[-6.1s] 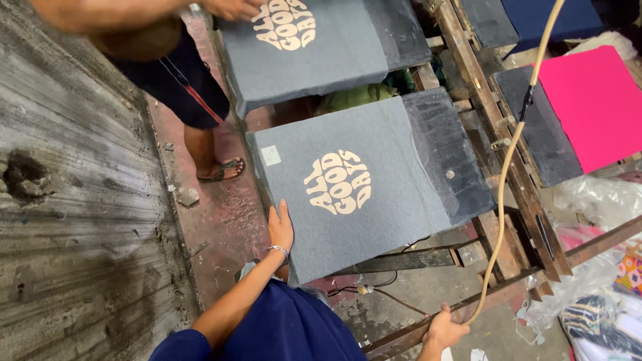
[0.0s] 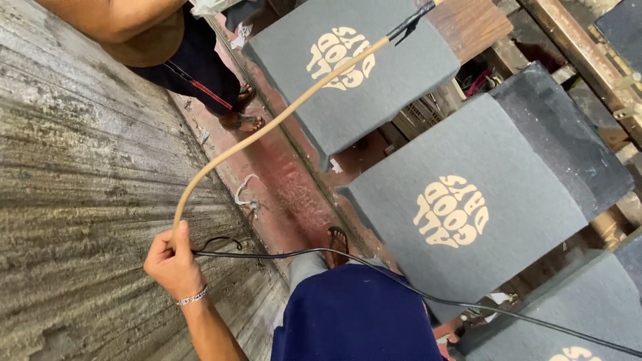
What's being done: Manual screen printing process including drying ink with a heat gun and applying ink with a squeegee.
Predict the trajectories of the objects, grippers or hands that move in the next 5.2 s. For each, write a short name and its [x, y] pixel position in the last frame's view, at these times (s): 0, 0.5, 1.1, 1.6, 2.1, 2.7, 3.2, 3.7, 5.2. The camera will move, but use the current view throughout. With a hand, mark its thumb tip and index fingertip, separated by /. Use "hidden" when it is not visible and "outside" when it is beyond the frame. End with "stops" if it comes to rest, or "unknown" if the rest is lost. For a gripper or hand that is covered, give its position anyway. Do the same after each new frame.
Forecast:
beige extension cord with black tape: [279, 119] [248, 74] [208, 36] [193, 37] [219, 61] [213, 56] [226, 89] [226, 89] outside
yellow heat gun: hidden hidden [429, 123] [327, 52] [337, 46] [320, 20] [327, 9] [335, 4] [373, 56]
left hand: [182, 223]/[188, 238] [140, 155]/[146, 175] [77, 100]/[86, 111] [51, 93]/[60, 109] [66, 98]/[74, 110] [61, 104]/[66, 115] [60, 122]/[67, 129] [69, 114]/[77, 123] [65, 13]/[74, 30]

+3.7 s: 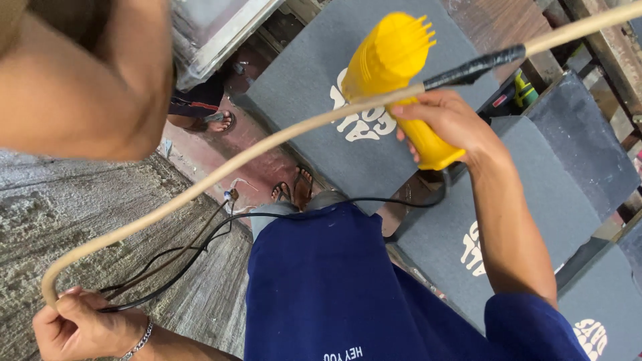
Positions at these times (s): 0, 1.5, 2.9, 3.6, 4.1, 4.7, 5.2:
beige extension cord with black tape: [233, 164] [195, 44] outside outside outside [130, 48] outside
yellow heat gun: [394, 78] [442, 135] [410, 52] [390, 145] [432, 81] outside outside
left hand: [59, 297]/[74, 299] outside/[7, 189] outside outside outside outside outside
right hand: [393, 110]/[391, 119] [435, 168]/[428, 170] [393, 81]/[387, 90] [374, 170]/[368, 174] [403, 124]/[413, 104] outside outside

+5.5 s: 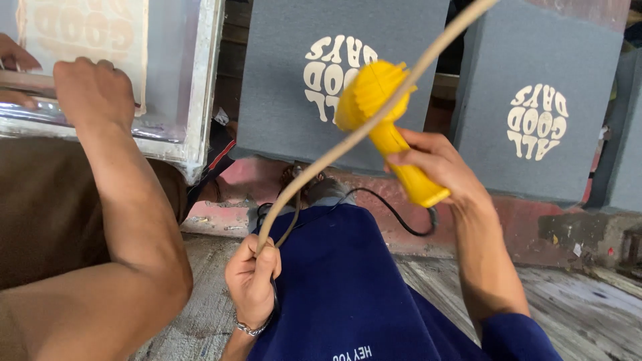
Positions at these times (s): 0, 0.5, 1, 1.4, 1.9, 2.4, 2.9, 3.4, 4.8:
beige extension cord with black tape: [363, 131] [406, 144] [281, 131] [289, 128] [200, 121] [157, 137] [170, 139] [151, 115] [225, 134]
yellow heat gun: [379, 112] [348, 86] [342, 65] [364, 67] [399, 63] [431, 77] [353, 29] [431, 36] [422, 35]
left hand: [269, 247]/[267, 272] [257, 260]/[257, 273] [161, 255]/[171, 274] [100, 256]/[116, 270] [46, 260]/[65, 267] [21, 282]/[50, 287] outside/[31, 300] outside/[11, 291] outside/[13, 302]
right hand: [391, 161]/[377, 141] [361, 141]/[348, 118] [350, 110]/[341, 98] [372, 112]/[362, 97] [402, 108]/[395, 99] [433, 122]/[425, 112] [367, 73]/[355, 58] [438, 80]/[426, 67] [430, 79]/[420, 71]

